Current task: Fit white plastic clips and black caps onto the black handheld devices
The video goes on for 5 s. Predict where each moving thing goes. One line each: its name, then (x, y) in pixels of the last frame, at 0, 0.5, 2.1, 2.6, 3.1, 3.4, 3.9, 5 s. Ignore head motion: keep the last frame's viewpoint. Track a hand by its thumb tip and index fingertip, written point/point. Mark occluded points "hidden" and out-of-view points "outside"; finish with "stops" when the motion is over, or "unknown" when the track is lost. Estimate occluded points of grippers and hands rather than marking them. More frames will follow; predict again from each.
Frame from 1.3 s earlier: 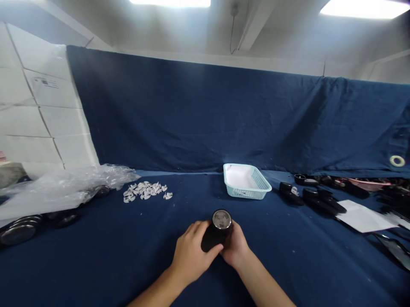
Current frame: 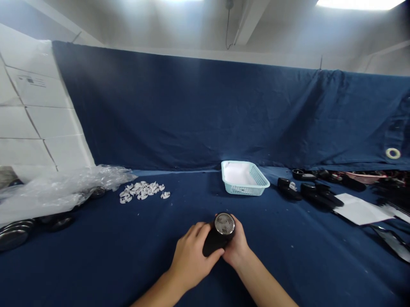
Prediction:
black handheld device with silver mesh cap: (219, 235) (218, 233) (216, 229) (213, 228) (213, 227) (213, 227) (214, 228) (218, 232)
left hand: (218, 249)/(216, 226) (219, 249)/(215, 231) (217, 242)/(211, 225) (217, 241)/(210, 222) (217, 240)/(210, 222) (217, 241)/(211, 225) (217, 242)/(212, 229) (218, 248)/(213, 231)

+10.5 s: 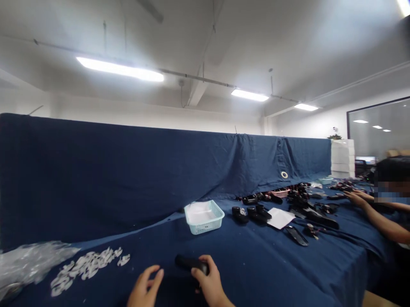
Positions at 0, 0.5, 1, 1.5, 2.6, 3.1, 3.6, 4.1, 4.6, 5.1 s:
black handheld device with open round head: (192, 264) (197, 264) (195, 271) (194, 272) (189, 267) stops
right hand: (194, 272)/(197, 261) (206, 249)/(198, 266) (204, 260)/(201, 259) (210, 251)/(207, 246) (218, 266)/(215, 265) (194, 259)/(195, 248) (193, 266)/(195, 248) (192, 262)/(196, 241) (188, 268)/(187, 254) (192, 268)/(188, 257)

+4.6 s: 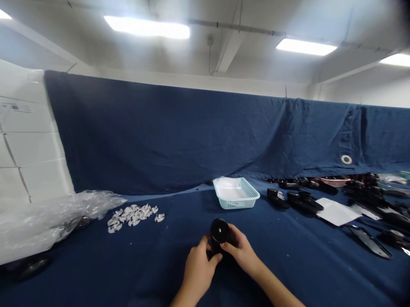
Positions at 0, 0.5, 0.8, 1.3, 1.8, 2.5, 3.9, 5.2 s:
black handheld device with open round head: (218, 238) (222, 239) (221, 244) (221, 251) stops
left hand: (218, 255)/(214, 239) (220, 250)/(217, 240) (219, 245)/(217, 243) (216, 250)/(218, 243) (216, 251)/(217, 245) (217, 250)/(217, 245) (219, 249)/(219, 243) (218, 245)/(218, 244)
right hand: (222, 243)/(219, 227) (225, 243)/(220, 230) (224, 248)/(218, 235) (224, 249)/(218, 239) (223, 250)/(217, 239) (222, 250)/(215, 238) (223, 249)/(219, 242) (222, 256)/(216, 241)

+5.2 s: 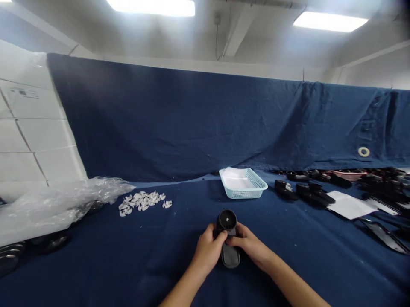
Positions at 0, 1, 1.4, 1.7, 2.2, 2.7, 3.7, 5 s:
black handheld device with open round head: (229, 239) (229, 239) (231, 227) (228, 224) (229, 225) (219, 217) (215, 219) (216, 222)
left hand: (225, 232)/(224, 230) (226, 231)/(224, 230) (224, 232)/(222, 227) (225, 232)/(222, 226) (227, 241)/(226, 236) (222, 229)/(220, 229) (224, 225)/(220, 231) unknown
right hand: (229, 242)/(223, 228) (229, 241)/(224, 226) (231, 226)/(230, 220) (232, 225)/(231, 216) (229, 232)/(226, 220) (227, 234)/(223, 220) (224, 241)/(221, 221) (224, 249)/(228, 247)

